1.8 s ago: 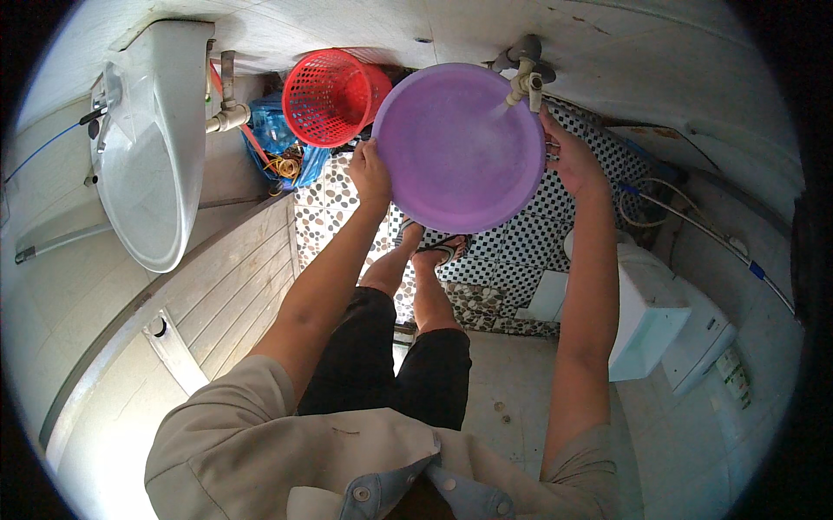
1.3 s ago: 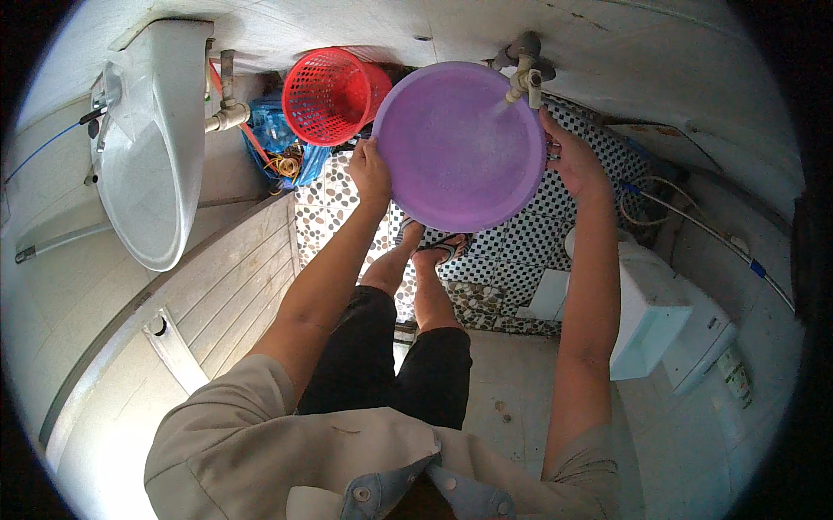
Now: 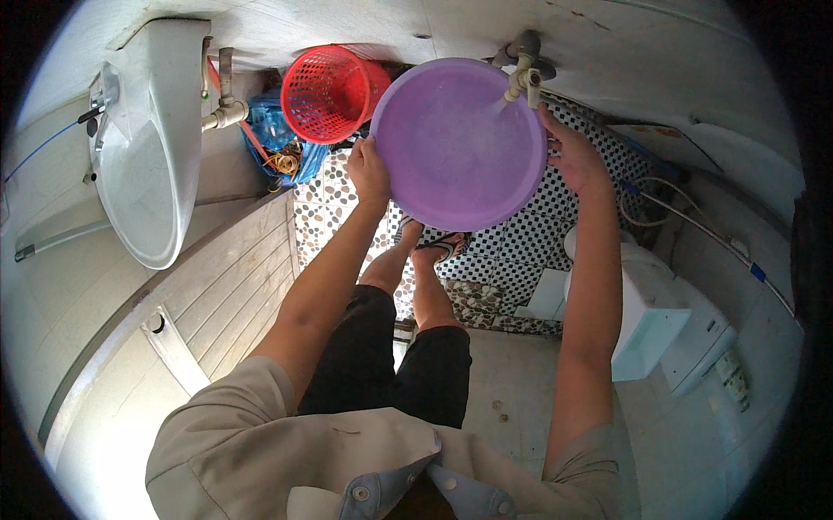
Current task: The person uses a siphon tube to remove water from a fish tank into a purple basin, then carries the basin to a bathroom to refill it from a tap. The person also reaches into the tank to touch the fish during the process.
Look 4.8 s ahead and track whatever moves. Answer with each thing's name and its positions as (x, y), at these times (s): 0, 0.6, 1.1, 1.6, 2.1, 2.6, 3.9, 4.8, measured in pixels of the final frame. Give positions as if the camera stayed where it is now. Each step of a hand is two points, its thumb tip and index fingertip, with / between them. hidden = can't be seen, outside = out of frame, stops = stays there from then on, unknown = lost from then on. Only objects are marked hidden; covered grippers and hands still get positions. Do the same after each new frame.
cream plastic tap handle: (534, 86) (534, 86) (531, 86) (527, 81) (528, 80) (528, 80) (526, 79) (521, 74)
right hand: (545, 107)/(530, 120) (545, 110)/(529, 123) (537, 109)/(526, 120) (517, 99)/(518, 118) (521, 101)/(523, 118) (519, 96)/(521, 117) (511, 96)/(523, 114) (501, 84)/(514, 110)

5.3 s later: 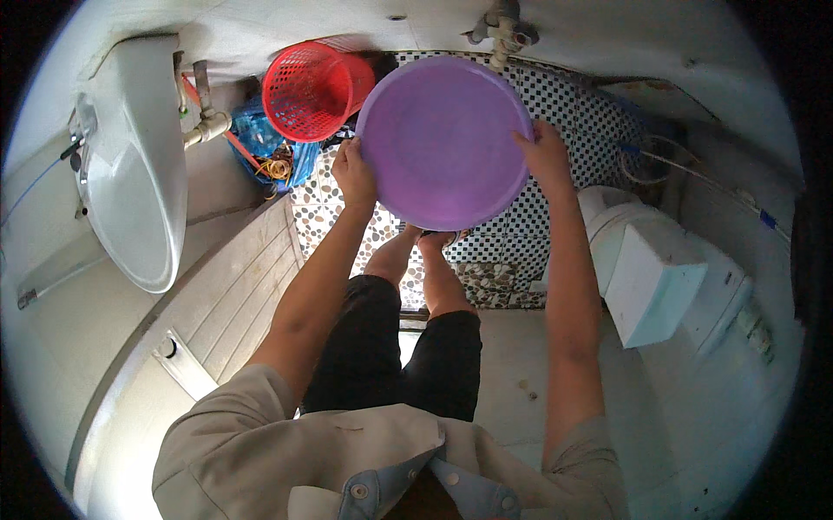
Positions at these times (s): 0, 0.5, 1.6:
purple plastic basin: (444, 143) (469, 222) (407, 472)
left hand: (354, 140)/(366, 149) (391, 167)/(388, 186) (440, 456)/(436, 443)
right hand: (514, 133)/(521, 130) (540, 255)/(544, 250) (412, 490)/(418, 487)

